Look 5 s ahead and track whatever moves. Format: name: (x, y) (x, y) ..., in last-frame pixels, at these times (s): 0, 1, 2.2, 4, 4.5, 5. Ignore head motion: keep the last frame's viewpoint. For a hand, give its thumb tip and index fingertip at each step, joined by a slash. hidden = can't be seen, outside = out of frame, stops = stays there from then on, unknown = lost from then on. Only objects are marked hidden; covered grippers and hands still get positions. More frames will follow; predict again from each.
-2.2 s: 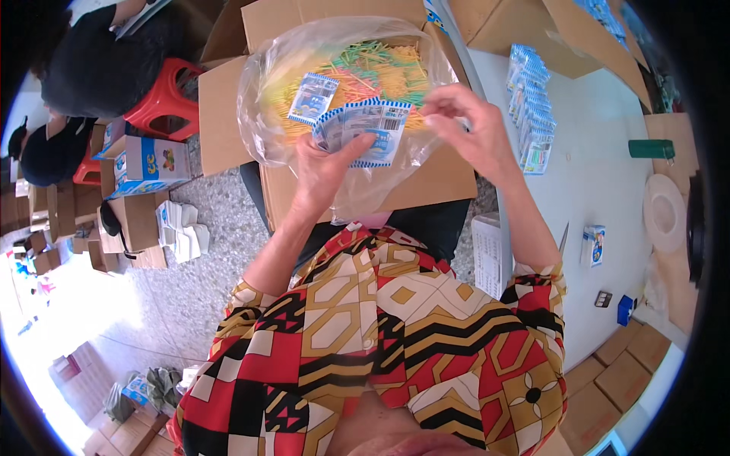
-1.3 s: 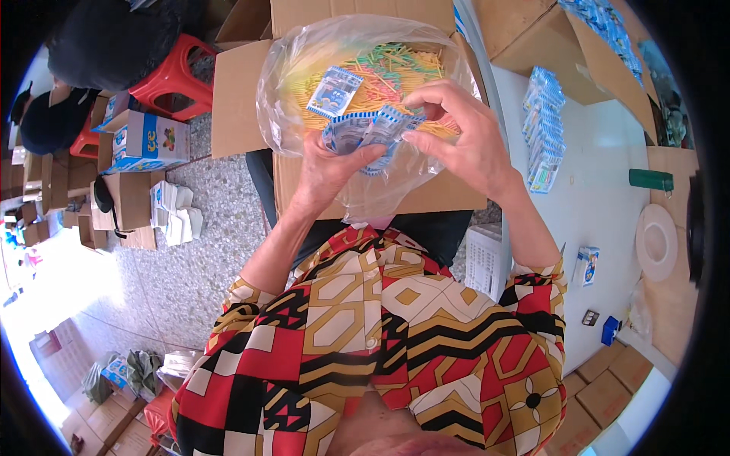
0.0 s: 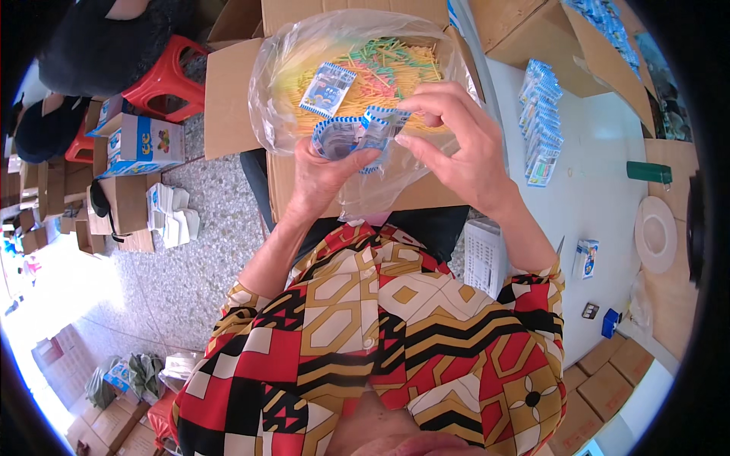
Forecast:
blue-striped plastic packet: (380, 133) (339, 138) (344, 135) (375, 135) (380, 132) (379, 130)
stack of blue-striped empty packets: (340, 138) (302, 148) (308, 145) (345, 134) (350, 138) (349, 130)
bunch of green sticks: hidden hidden hidden (428, 121) (418, 90) (397, 94)
left hand: (373, 152)/(368, 135) (342, 156)/(330, 136) (345, 155)/(335, 132) (381, 152)/(375, 127) (379, 153)/(374, 134) (382, 145)/(377, 123)
right hand: (407, 139)/(410, 111) (447, 89)/(445, 83) (441, 104)/(439, 104) (411, 126)/(410, 114) (409, 107)/(405, 91) (398, 103)/(391, 90)

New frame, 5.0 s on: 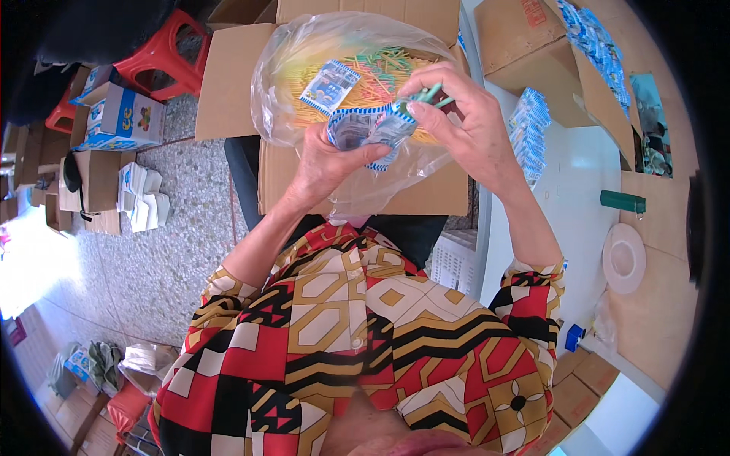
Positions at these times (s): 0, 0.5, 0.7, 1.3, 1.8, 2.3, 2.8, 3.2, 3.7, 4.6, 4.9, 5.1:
blue-striped plastic packet: (390, 133) (399, 124) (393, 117) (474, 125) (526, 189) (527, 190) (527, 190) (527, 190) (527, 190) (527, 190) (527, 190) hidden
stack of blue-striped empty packets: (352, 129) (354, 118) (341, 110) (371, 124) (370, 130) (387, 140) (377, 144) (370, 144) (374, 163) (372, 173) (340, 148) (322, 144)
bunch of green sticks: (420, 101) (414, 111) (405, 104) (464, 127) (520, 190) (522, 192) (525, 194) (525, 194) (525, 194) (525, 194) hidden hidden
blue-striped plastic packet: hidden hidden hidden (381, 129) (378, 139) (395, 146) (392, 152) (390, 153) (390, 169) (389, 175) (371, 152) (358, 146)
left hand: (384, 148)/(381, 126) (390, 138)/(385, 108) (383, 132)/(379, 106) (384, 129)/(381, 108) (379, 132)/(377, 113) (401, 148)/(400, 130) (392, 160)/(391, 145) (386, 162)/(386, 146) (386, 176)/(381, 165) (388, 184)/(383, 174) (374, 164)/(370, 147) (362, 159)/(356, 139)
right hand: (413, 110)/(408, 96) (431, 85)/(401, 64) (458, 78)/(430, 53) (482, 117)/(476, 105) (538, 181)/(536, 175) (526, 161)/(534, 149) (411, 152)/(415, 136) (419, 154)/(431, 127) (410, 185)/(418, 178) (407, 186)/(411, 176) (445, 93)/(442, 86) (438, 92)/(431, 84)

